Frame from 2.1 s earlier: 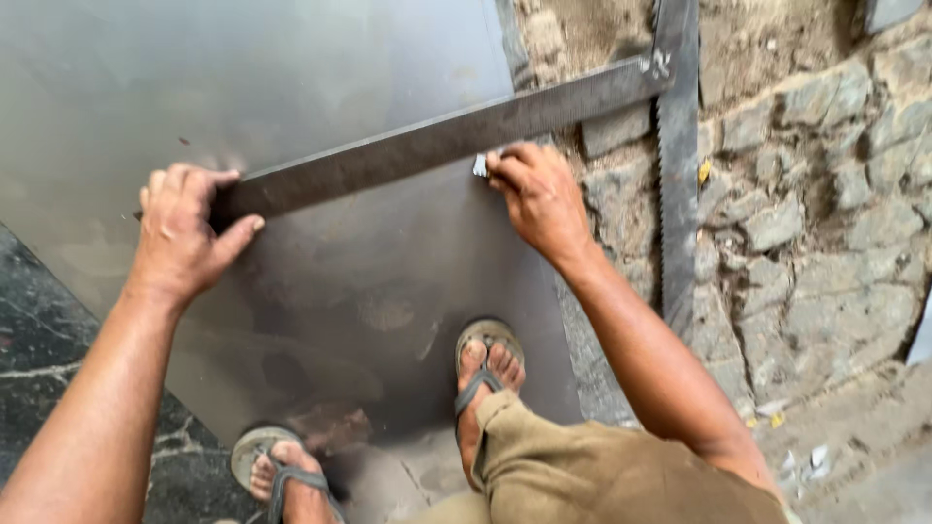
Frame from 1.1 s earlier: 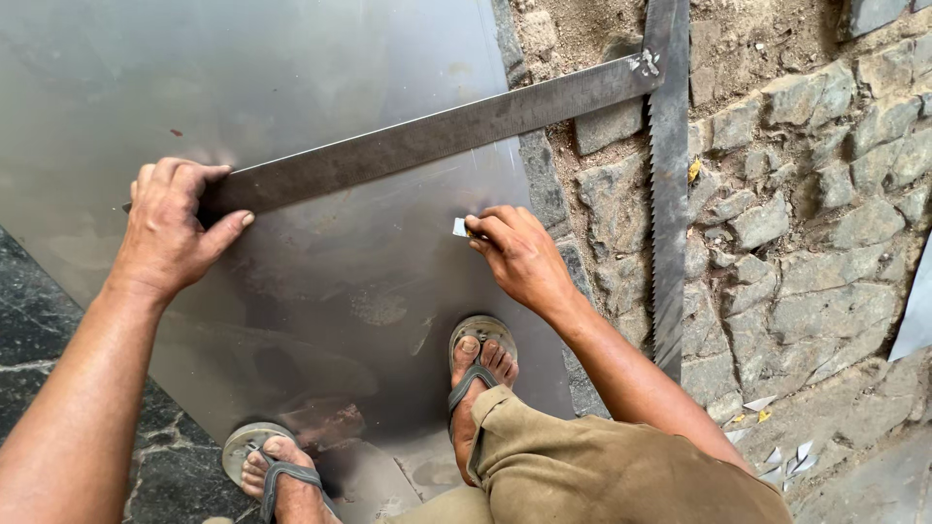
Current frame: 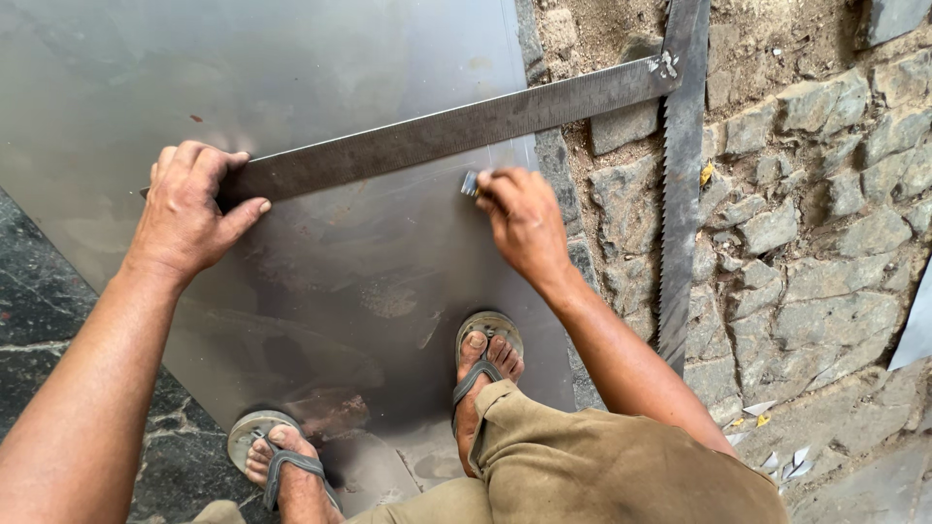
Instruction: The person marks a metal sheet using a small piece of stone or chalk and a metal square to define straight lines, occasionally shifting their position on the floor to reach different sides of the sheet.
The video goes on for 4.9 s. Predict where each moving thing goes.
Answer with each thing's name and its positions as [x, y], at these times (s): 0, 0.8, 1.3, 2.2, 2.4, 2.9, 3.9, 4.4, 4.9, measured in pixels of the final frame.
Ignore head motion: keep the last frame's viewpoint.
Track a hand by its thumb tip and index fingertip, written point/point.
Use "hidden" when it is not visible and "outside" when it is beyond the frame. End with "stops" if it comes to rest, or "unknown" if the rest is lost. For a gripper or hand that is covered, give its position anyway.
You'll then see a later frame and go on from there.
L-shaped metal square: [437, 134] [436, 139] [437, 140] [352, 168] [240, 219] [236, 212] [242, 222] [215, 227] [213, 229]
small yellow marking blade: [475, 183] [473, 172] [472, 166] [458, 141] [337, 194] [334, 187] [381, 137] [232, 226] [99, 306]
left hand: [262, 208]/[240, 164] [261, 214]/[239, 170] [262, 210]/[241, 170] [125, 259]/[80, 219] [49, 300]/outside [46, 282]/outside [23, 300]/outside [31, 307]/outside [49, 304]/outside
right hand: [478, 202]/[481, 180] [489, 213]/[483, 203] [484, 182]/[484, 172] [475, 136]/[476, 127] [352, 179]/[355, 178] [354, 186]/[352, 176] [427, 167]/[400, 139] [187, 280]/[157, 267] [116, 312]/[110, 303]

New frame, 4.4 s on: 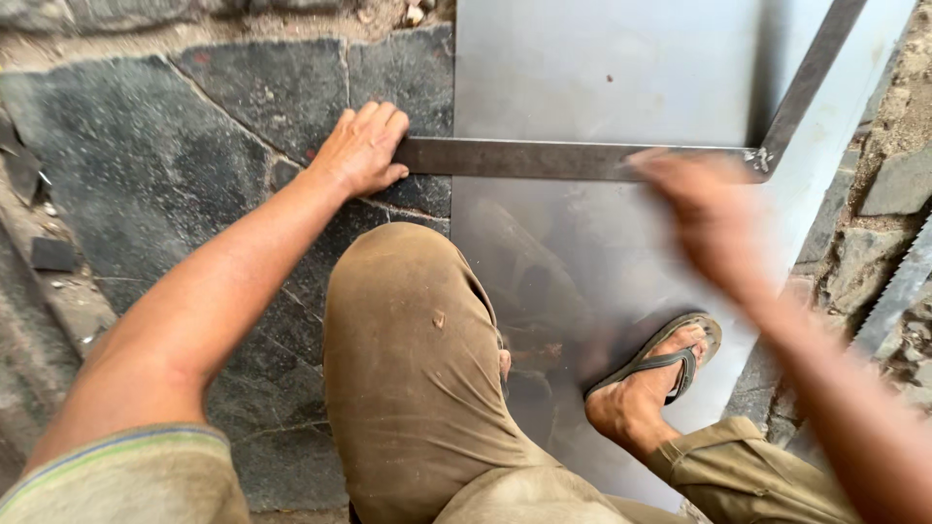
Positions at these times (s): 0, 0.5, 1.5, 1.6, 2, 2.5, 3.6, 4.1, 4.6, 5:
L-shaped metal square: [575, 160] [575, 161] [574, 168] [570, 156] [575, 156] [579, 183] [824, 99] [826, 91] [825, 103] [823, 107]
small yellow marking blade: [602, 164] [464, 189] [468, 191] [465, 181] hidden hidden [772, 256] [780, 251] stops
left hand: [404, 172]/[399, 131] [405, 175]/[399, 134] [401, 176]/[397, 133] [401, 175]/[396, 134] [405, 166]/[400, 120] [402, 228]/[393, 190] [815, 28]/outside [823, 22]/outside [840, 21]/outside [829, 25]/outside
right hand: [674, 186]/[666, 169] [472, 198]/[475, 190] [476, 192]/[475, 194] [475, 190]/[472, 186] [464, 270]/[466, 255] [534, 302]/[545, 285] [754, 253]/[793, 250] [771, 253]/[806, 243] [755, 252]/[795, 248] [761, 251]/[798, 248]

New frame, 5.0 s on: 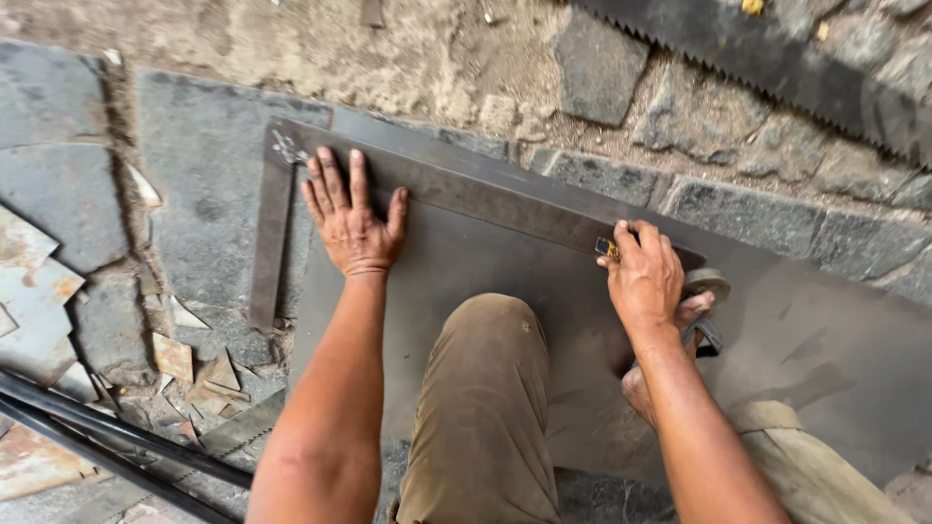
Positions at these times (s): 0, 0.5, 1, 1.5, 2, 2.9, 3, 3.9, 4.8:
L-shaped metal square: [473, 198] [482, 202] [477, 199] [453, 195] [436, 189] [431, 185] [424, 183] [446, 188] [468, 211]
small yellow marking blade: [609, 249] [609, 253] [613, 247] [603, 250] [566, 243] [568, 221] [528, 193] hidden [609, 264]
left hand: [402, 189]/[355, 150] [400, 188]/[353, 151] [403, 190]/[355, 150] [404, 189]/[355, 151] [405, 192]/[356, 153] [405, 192]/[361, 150] [406, 193]/[361, 150] [408, 190]/[365, 148] [396, 209]/[359, 171]
right hand: [605, 261]/[619, 226] [610, 263]/[626, 228] [615, 254]/[624, 226] [595, 259]/[613, 223] [554, 254]/[569, 212] [548, 234]/[560, 202] [518, 207]/[523, 181] [641, 242]/[598, 213] [601, 279]/[618, 247]

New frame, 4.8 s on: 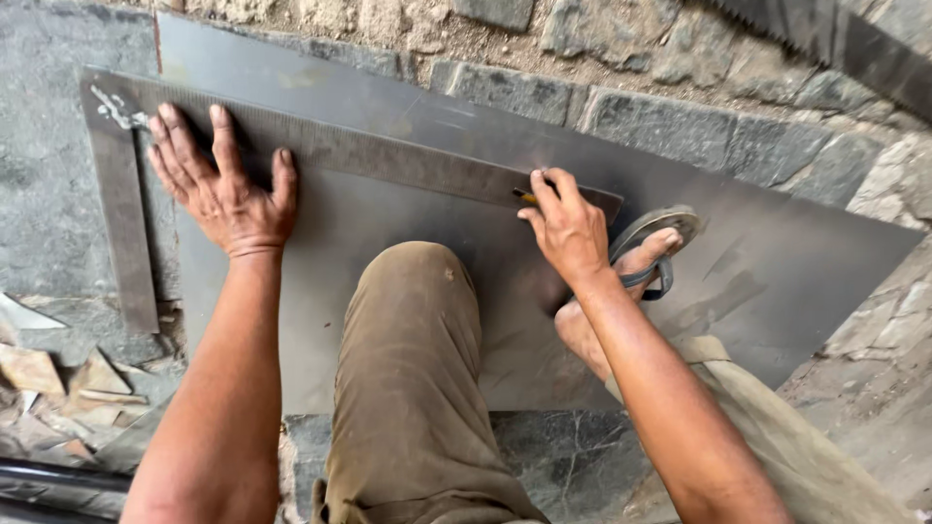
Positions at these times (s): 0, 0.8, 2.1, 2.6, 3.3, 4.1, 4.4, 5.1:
L-shaped metal square: [364, 153] [376, 164] [385, 163] [374, 161] [354, 158] [283, 146] [347, 158] [366, 195]
small yellow marking blade: [529, 198] [528, 202] [513, 197] [510, 193] [511, 192] [557, 182] [574, 179] [514, 225]
left hand: [279, 159]/[218, 113] [286, 159]/[220, 115] [285, 158]/[220, 111] [285, 153]/[217, 110] [286, 161]/[218, 114] [298, 160]/[221, 113] [294, 156]/[220, 110] [293, 191]/[229, 155]
right hand: [523, 215]/[535, 177] [519, 219]/[531, 182] [507, 222]/[522, 178] [503, 213]/[520, 174] [503, 212]/[517, 176] [336, 136]/[317, 121] [587, 198]/[590, 184] [506, 247]/[522, 212]

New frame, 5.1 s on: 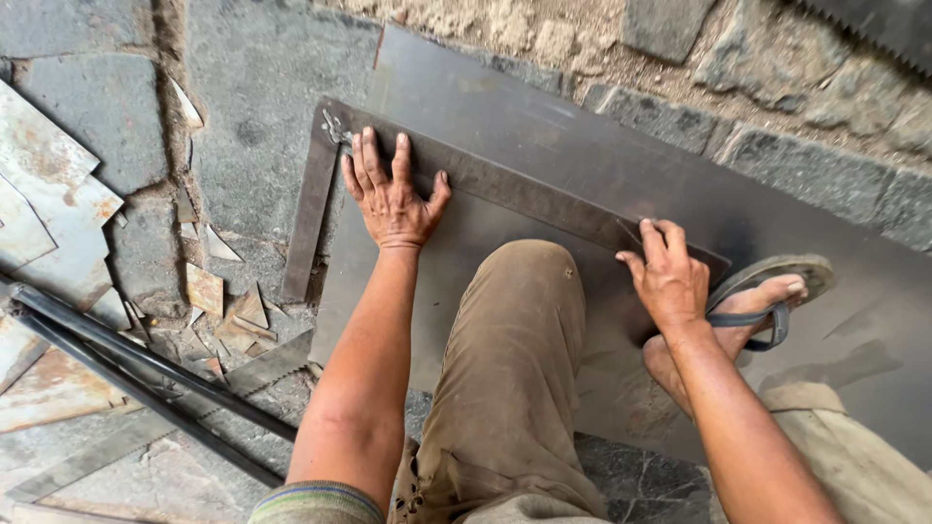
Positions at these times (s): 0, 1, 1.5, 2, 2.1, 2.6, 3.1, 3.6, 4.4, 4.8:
L-shaped metal square: [502, 185] [515, 182] [513, 182] [511, 176] [510, 178] [505, 177] [483, 171] [471, 166] [500, 171] [495, 310]
small yellow marking blade: [633, 236] [630, 229] [628, 229] [626, 223] [623, 226] [621, 227] [606, 175] [449, 111] [643, 194] hidden
left hand: [442, 173]/[403, 133] [439, 163]/[401, 126] [437, 165]/[401, 125] [440, 167]/[402, 125] [441, 167]/[402, 125] [441, 167]/[400, 127] [444, 167]/[403, 126] [447, 168]/[404, 125] [448, 161]/[408, 120] [428, 269]/[399, 246]
right hand: [620, 256]/[645, 224] [622, 249]/[647, 216] [621, 250]/[645, 214] [622, 241]/[643, 206] [620, 242]/[642, 207] [619, 243]/[640, 208] [613, 194]/[614, 183] [468, 127]/[480, 120] [648, 229]/[666, 198] [559, 371]/[583, 337]

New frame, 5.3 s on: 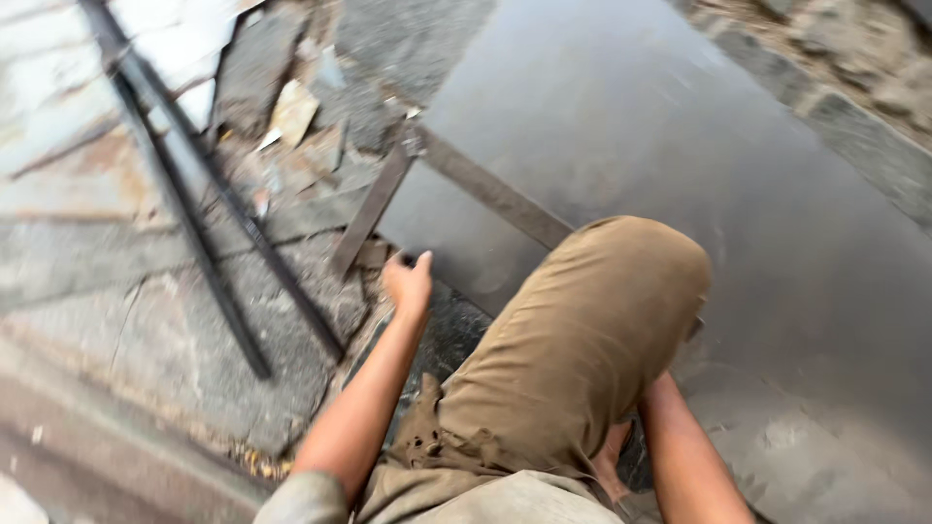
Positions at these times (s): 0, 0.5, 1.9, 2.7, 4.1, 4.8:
L-shaped metal square: [532, 218] [588, 159] [537, 110] [545, 123] [548, 130] [536, 112]
small yellow marking blade: hidden hidden [605, 248] [605, 241] [600, 229] [599, 234]
large grey metal sheet: [714, 240] [756, 214] [755, 168] stops
left hand: [425, 254]/[407, 254] [450, 170]/[439, 173] [506, 77]/[501, 40] [504, 75]/[501, 30] [494, 83]/[499, 34] [517, 78]/[513, 29]
right hand: [623, 298]/[611, 278] [657, 252]/[689, 228] [594, 254]/[625, 234] [591, 247]/[624, 225] [589, 240]/[619, 218] [584, 244]/[616, 225]

